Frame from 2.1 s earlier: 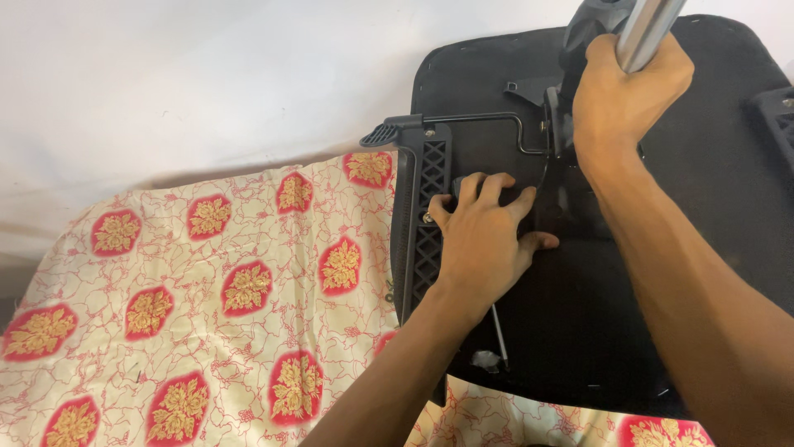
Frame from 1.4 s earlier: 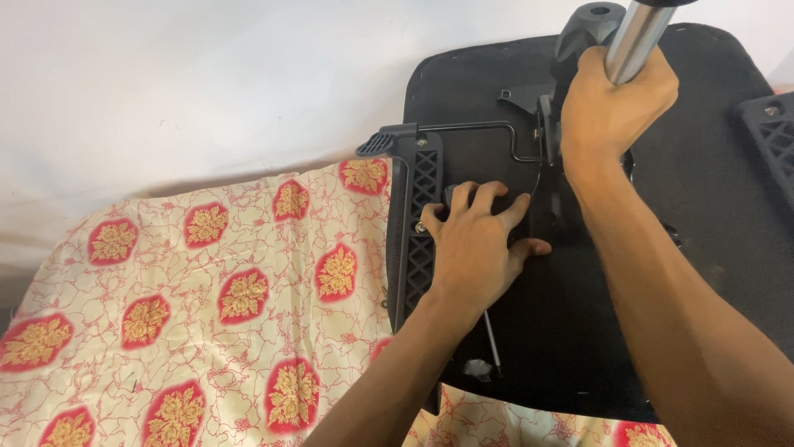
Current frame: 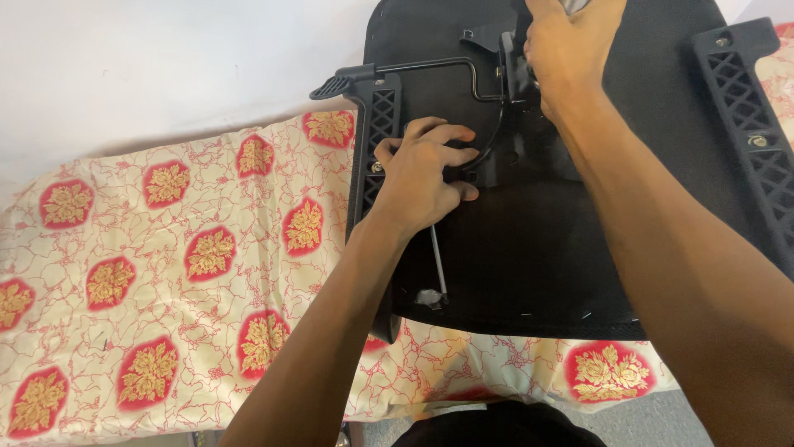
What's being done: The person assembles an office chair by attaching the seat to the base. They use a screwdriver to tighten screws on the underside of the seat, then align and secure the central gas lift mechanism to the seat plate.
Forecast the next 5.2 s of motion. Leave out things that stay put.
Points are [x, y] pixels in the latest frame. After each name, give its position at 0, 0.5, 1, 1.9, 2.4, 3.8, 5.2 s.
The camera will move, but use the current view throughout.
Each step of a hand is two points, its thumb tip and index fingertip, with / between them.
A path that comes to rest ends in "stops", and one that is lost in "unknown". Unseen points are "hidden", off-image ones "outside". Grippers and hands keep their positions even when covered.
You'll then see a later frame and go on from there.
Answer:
left hand: [470, 202]/[474, 165] [474, 182]/[478, 157] [478, 198]/[475, 160] [476, 215]/[477, 169] [480, 196]/[479, 163] [479, 201]/[478, 167] [509, 172]/[498, 83]
right hand: outside outside outside outside [560, 3]/[581, 5] outside/[550, 24] [516, 124]/[521, 114]

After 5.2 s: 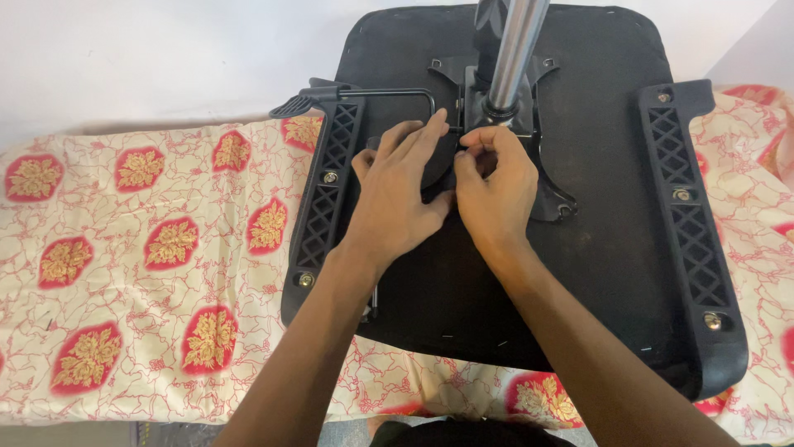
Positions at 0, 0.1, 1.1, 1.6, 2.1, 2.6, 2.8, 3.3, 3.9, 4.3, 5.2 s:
black-handled screwdriver: [375, 298] [375, 298] [375, 298] [375, 298] [375, 298] [375, 298] [375, 298] [395, 237] [502, 192] [492, 195] [486, 191]
small metal screw: hidden hidden hidden hidden hidden [288, 246] [284, 202] [343, 181] [414, 190] [423, 195] [420, 199]
left hand: [449, 200]/[441, 114] [454, 197]/[447, 112] [298, 175]/[297, 142] [309, 255]/[315, 251] [308, 270]/[314, 267] [286, 242]/[280, 242] [282, 209]/[272, 200] [356, 189]/[342, 168] [413, 193]/[411, 178] [426, 201]/[422, 187] [418, 202]/[419, 195]
right hand: [463, 154]/[467, 145] [464, 151]/[467, 143] [393, 209]/[399, 182] [390, 204]/[395, 195] [387, 206]/[392, 199] [391, 217]/[398, 199] [392, 226]/[401, 204] [397, 248]/[413, 223] [495, 206]/[481, 199] [489, 209]/[473, 202] [484, 207]/[469, 202]

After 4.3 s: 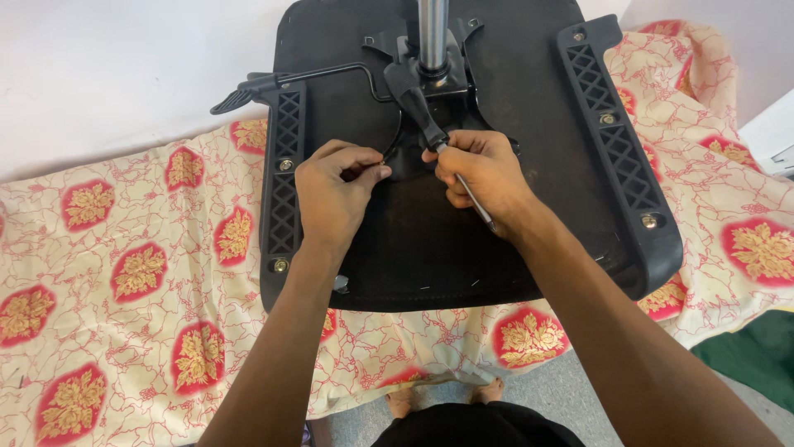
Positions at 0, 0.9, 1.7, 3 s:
black-handled screwdriver: [440, 147] [436, 145] [389, 137] [372, 150]
left hand: [385, 168]/[379, 155] [378, 170]/[377, 163] [381, 164]/[372, 139] [271, 204]/[270, 211]
right hand: [441, 161]/[427, 159] [437, 161]/[423, 159] [393, 158]/[383, 122] [375, 170]/[382, 155]

